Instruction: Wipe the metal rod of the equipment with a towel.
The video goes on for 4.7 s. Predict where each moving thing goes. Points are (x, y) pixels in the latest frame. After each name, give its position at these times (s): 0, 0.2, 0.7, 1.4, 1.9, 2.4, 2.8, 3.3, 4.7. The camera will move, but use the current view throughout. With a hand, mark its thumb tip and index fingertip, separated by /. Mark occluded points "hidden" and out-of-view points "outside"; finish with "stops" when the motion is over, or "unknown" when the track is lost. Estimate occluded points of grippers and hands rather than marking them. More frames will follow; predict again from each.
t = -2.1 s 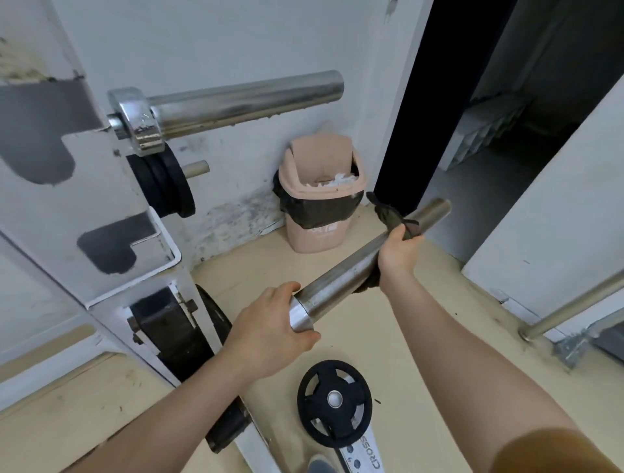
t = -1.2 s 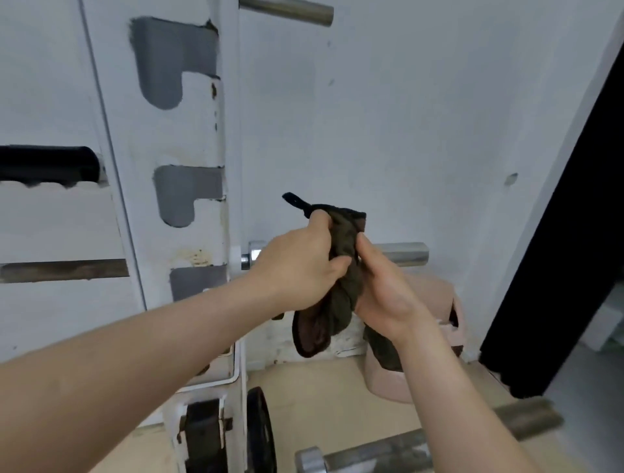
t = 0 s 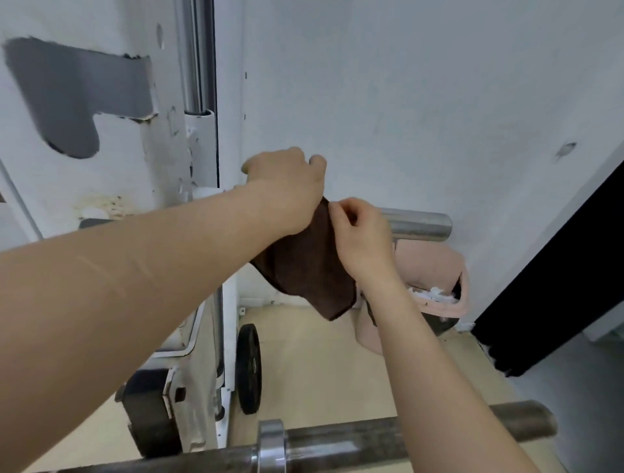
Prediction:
brown and olive-green towel: (310, 261) (316, 220) (323, 222) (334, 221) (356, 222) (374, 223) (394, 230) (425, 214) (343, 231)
left hand: (291, 198)/(302, 167) (294, 207)/(294, 179) (272, 218)/(277, 201) (292, 233)/(295, 206) (304, 234)/(310, 221) (338, 234)/(340, 211) (300, 227)/(304, 213) (265, 223)/(271, 194) (264, 221)/(264, 204)
right hand: (335, 203)/(327, 222) (329, 177)/(329, 189) (282, 236)/(297, 209) (334, 237)/(344, 212) (361, 239)/(371, 212) (382, 237)/(388, 214) (386, 240)/(440, 213) (443, 205)/(424, 208) (319, 195)/(311, 211)

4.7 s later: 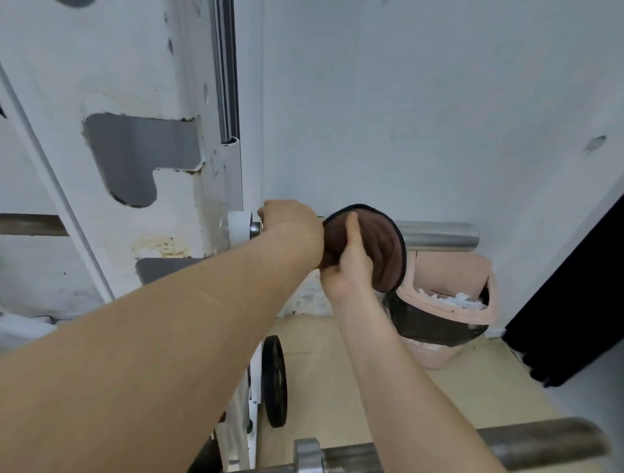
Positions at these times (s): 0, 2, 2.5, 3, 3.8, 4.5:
brown and olive-green towel: (369, 246) hidden hidden (320, 258) (423, 210) (489, 230)
left hand: (291, 240)/(290, 223) (287, 245)/(296, 219) (277, 247)/(286, 214) (277, 243)/(284, 222) (278, 235)/(280, 227) (280, 236)/(292, 237)

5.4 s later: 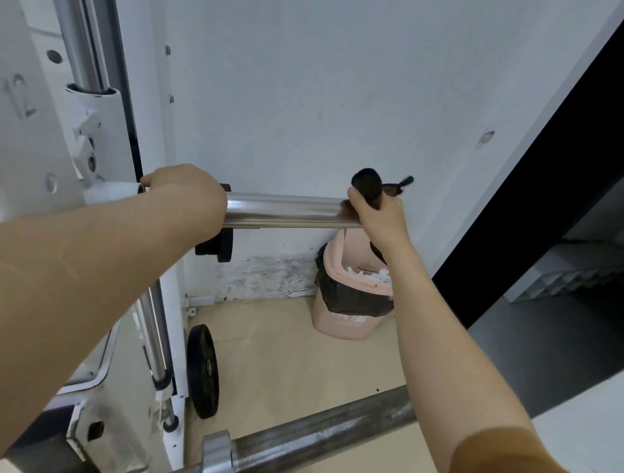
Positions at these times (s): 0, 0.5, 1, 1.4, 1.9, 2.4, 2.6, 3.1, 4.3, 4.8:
brown and olive-green towel: (372, 197) (319, 194) (278, 204) (266, 212) (252, 212) (245, 222) (357, 220) (244, 231) hidden outside
left hand: (184, 219)/(191, 216) (187, 229)/(200, 186) (187, 217)/(190, 185) (193, 220)/(194, 208) (168, 229)/(173, 190) (169, 214)/(172, 185) (164, 220)/(172, 192) (177, 219)/(182, 213) unknown
right hand: (351, 190)/(354, 210) (299, 180)/(308, 208) (234, 212)/(241, 175) (203, 231)/(221, 180) (204, 232)/(201, 186) (221, 234)/(207, 189) (345, 246)/(347, 192) (231, 237)/(235, 225) unknown

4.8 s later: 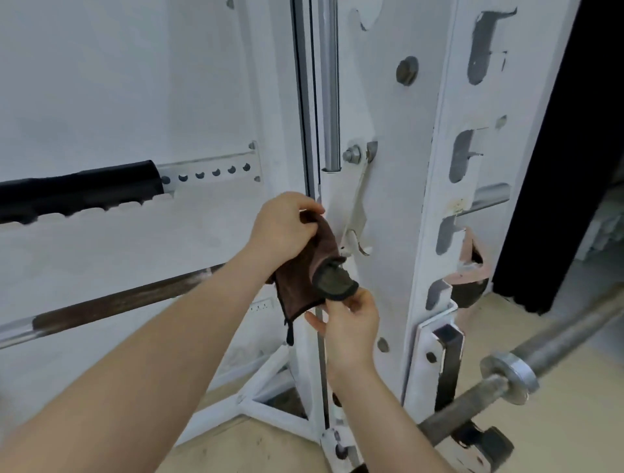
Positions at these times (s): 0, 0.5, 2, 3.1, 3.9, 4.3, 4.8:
brown and olive-green towel: (307, 271) (331, 259) (237, 255) (187, 272) (169, 294) (118, 304) (269, 266)
left hand: (308, 224)/(323, 212) (310, 245)/(313, 240) (196, 268)/(194, 282) (101, 288)/(116, 296) (57, 278)/(45, 319) (66, 281)/(50, 315) (144, 297)/(139, 299)
right hand: (327, 292)/(331, 284) (334, 285)/(329, 272) (254, 249)/(255, 252) (120, 285)/(155, 292) (150, 282)/(171, 281) (101, 302)/(113, 288) (261, 275)/(256, 244)

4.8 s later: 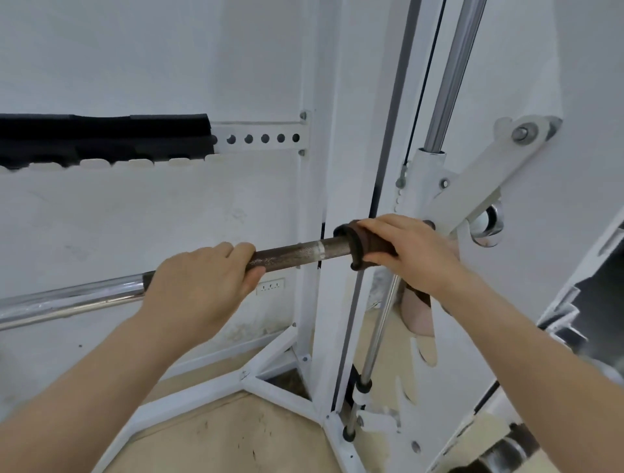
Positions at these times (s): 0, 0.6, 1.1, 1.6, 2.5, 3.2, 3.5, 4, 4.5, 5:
brown and olive-green towel: (371, 246) (368, 244) (252, 258) (183, 272) (149, 283) outside outside outside (72, 318) (73, 320)
left hand: (261, 266)/(242, 267) (263, 243)/(234, 271) (164, 320)/(184, 262) outside outside outside outside outside outside outside
right hand: (362, 255)/(356, 221) (363, 255)/(362, 220) (247, 283)/(248, 246) (179, 297)/(190, 261) (122, 301)/(155, 277) outside outside outside outside/(37, 304) (4, 351)/(42, 331)

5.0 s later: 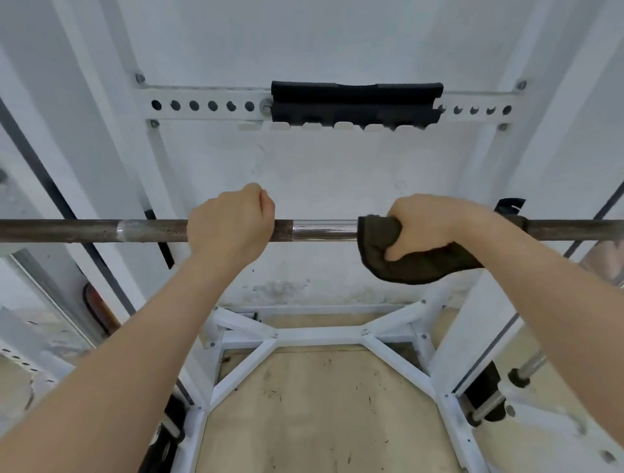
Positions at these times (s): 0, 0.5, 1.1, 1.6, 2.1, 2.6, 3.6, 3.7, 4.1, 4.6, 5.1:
brown and olive-green towel: (429, 246) (456, 232) (542, 235) (528, 232) (372, 237) (188, 233) (110, 231) (112, 233) (135, 233) (111, 240) (342, 243)
left hand: (257, 191)/(250, 215) (265, 190)/(259, 206) (476, 238)/(492, 212) (470, 234)/(471, 210) (318, 238)/(320, 230) (115, 238)/(118, 228) (15, 240)/(22, 228) (28, 242)/(34, 232) (109, 237)/(110, 222) (82, 251)/(78, 221) (286, 239)/(307, 217)
right hand: (383, 257)/(396, 249) (404, 230)/(425, 232) (470, 230)/(473, 231) (481, 237)/(486, 205) (343, 245)/(348, 217) (140, 242)/(164, 218) (226, 254)/(213, 200) (203, 252)/(204, 206) (163, 248)/(149, 186) (149, 218)/(155, 228) (364, 232)/(371, 217)

